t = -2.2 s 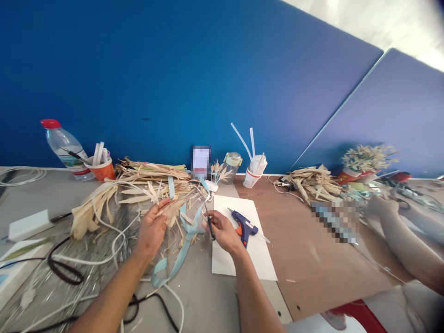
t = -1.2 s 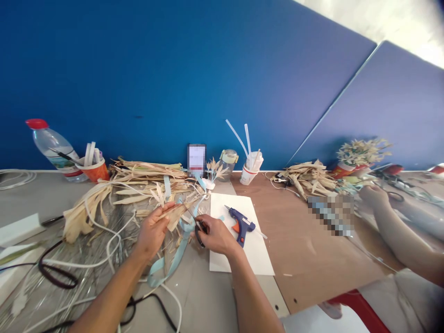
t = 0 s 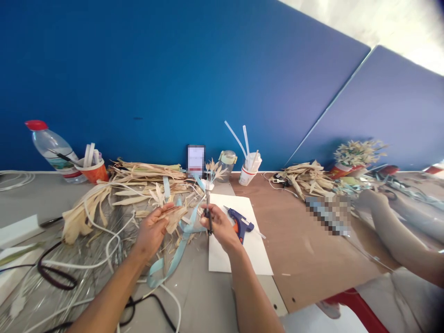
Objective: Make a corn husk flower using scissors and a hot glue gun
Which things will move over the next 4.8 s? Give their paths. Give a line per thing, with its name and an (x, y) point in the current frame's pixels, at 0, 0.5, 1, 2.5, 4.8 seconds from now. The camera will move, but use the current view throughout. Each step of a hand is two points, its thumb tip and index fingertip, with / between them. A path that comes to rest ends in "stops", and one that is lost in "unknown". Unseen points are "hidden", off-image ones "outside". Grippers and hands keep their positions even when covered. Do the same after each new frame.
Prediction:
black-handled scissors: (209, 214) (205, 210) (216, 207) (195, 186) hidden
small corn husk piece: (174, 218) (184, 225) (170, 208) (161, 210) hidden
light blue ribbon: (179, 253) (179, 253) (179, 253) (179, 253) (188, 242)
left hand: (175, 217)/(175, 204) (183, 222)/(186, 213) (173, 213)/(172, 213) (161, 206)/(162, 212) unknown
right hand: (201, 220)/(200, 209) (199, 217)/(202, 205) (211, 206)/(217, 201) (189, 190)/(191, 189) (186, 204)/(188, 208)

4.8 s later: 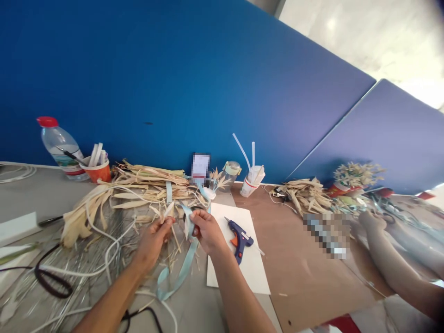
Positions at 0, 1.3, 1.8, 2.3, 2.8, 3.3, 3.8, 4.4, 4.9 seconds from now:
small corn husk piece: hidden (182, 222) (183, 223) (182, 227) (181, 225) (182, 225) (181, 227) (172, 223) (187, 226)
light blue ribbon: (190, 253) (188, 264) stops
right hand: (190, 214)/(191, 218) (189, 230)/(186, 229) (188, 231)/(188, 235) (185, 234)/(185, 237) (184, 233)/(184, 237) (185, 231)/(186, 236) (185, 234)/(186, 240) (206, 221)/(207, 227) (190, 227)/(189, 232)

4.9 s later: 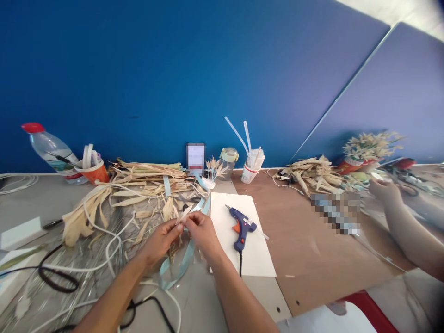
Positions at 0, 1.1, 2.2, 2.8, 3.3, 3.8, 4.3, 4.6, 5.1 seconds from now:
black-handled scissors: (185, 207) (185, 207) (180, 206) (187, 211) (177, 221) (171, 225) stops
small corn husk piece: (182, 217) (173, 212) (160, 207) (163, 208) (158, 209) (164, 209) (166, 209) stops
light blue ribbon: (188, 253) (188, 253) (188, 253) (188, 253) (178, 258) (164, 259) (166, 280) stops
left hand: (184, 225)/(185, 230) (179, 218)/(177, 222) (167, 211)/(166, 217) (169, 212)/(168, 216) (166, 213)/(164, 216) (169, 213)/(166, 221) (171, 214)/(169, 219) (171, 215)/(169, 219) (171, 215)/(167, 223)
right hand: (185, 219)/(185, 223) (221, 198)/(216, 206) (187, 205)/(189, 201) (188, 214)/(193, 203) (177, 224)/(177, 212) (168, 231)/(167, 217) (169, 230)/(167, 216) (168, 230)/(166, 217) (166, 231)/(167, 220)

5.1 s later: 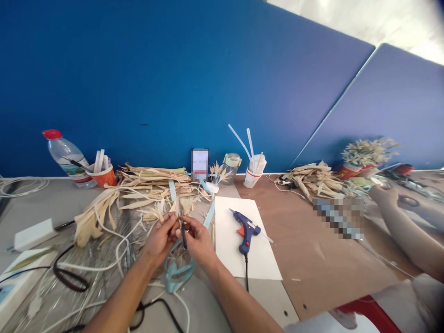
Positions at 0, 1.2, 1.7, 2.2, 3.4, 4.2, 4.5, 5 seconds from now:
black-handled scissors: (182, 226) (202, 216) (203, 214) (189, 223) (204, 213) (201, 215) (207, 209) (199, 217)
left hand: (179, 216)/(175, 223) (186, 221)/(184, 225) (185, 220)/(186, 219) (182, 215)/(177, 220) (186, 219)/(181, 228) (184, 222)/(180, 230) stops
right hand: (175, 231)/(175, 221) (199, 223)/(202, 206) (195, 217)/(204, 212) (184, 226)/(191, 216) (201, 213)/(207, 208) (196, 218)/(198, 206) (201, 216)/(202, 205) (196, 224)/(193, 208)

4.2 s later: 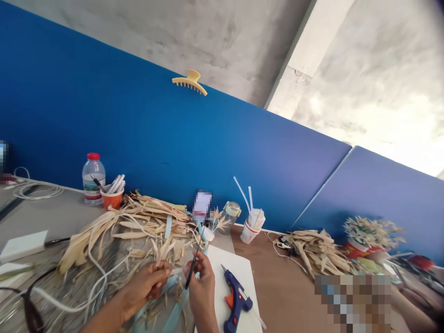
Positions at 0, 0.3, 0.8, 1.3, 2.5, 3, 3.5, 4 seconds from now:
black-handled scissors: (193, 264) (200, 258) (190, 266) (187, 269) (175, 283) (177, 285) (177, 286) (183, 289)
small corn husk piece: (163, 253) (164, 252) (162, 253) (163, 251) (151, 244) stops
left hand: (175, 268)/(167, 277) (174, 264)/(166, 275) (172, 267)/(164, 274) (172, 261)/(166, 270) (158, 250)/(155, 255) stops
right hand: (187, 266)/(191, 252) (192, 265)/(196, 251) (186, 274)/(187, 253) (184, 272)/(186, 256) (178, 298)/(169, 292) (177, 300)/(168, 289) (177, 302)/(169, 290) (180, 298)/(175, 291)

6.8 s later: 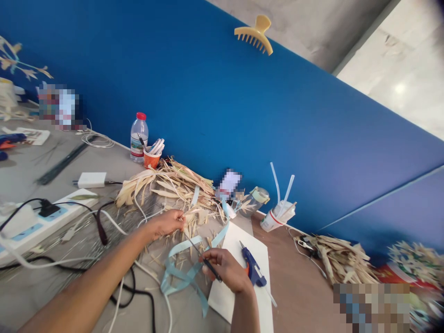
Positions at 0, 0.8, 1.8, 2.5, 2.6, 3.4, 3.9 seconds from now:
black-handled scissors: (204, 259) (203, 257) (215, 239) (208, 233) (209, 232) (212, 236) (212, 236)
small corn husk piece: hidden (185, 217) (186, 199) (193, 226) (193, 223) (199, 229) (196, 222)
right hand: (204, 269)/(199, 264) (204, 268)/(199, 263) (217, 244)/(214, 232) (211, 240)/(217, 225) (211, 240)/(218, 224) (204, 233)/(203, 228) (228, 228)/(221, 235)

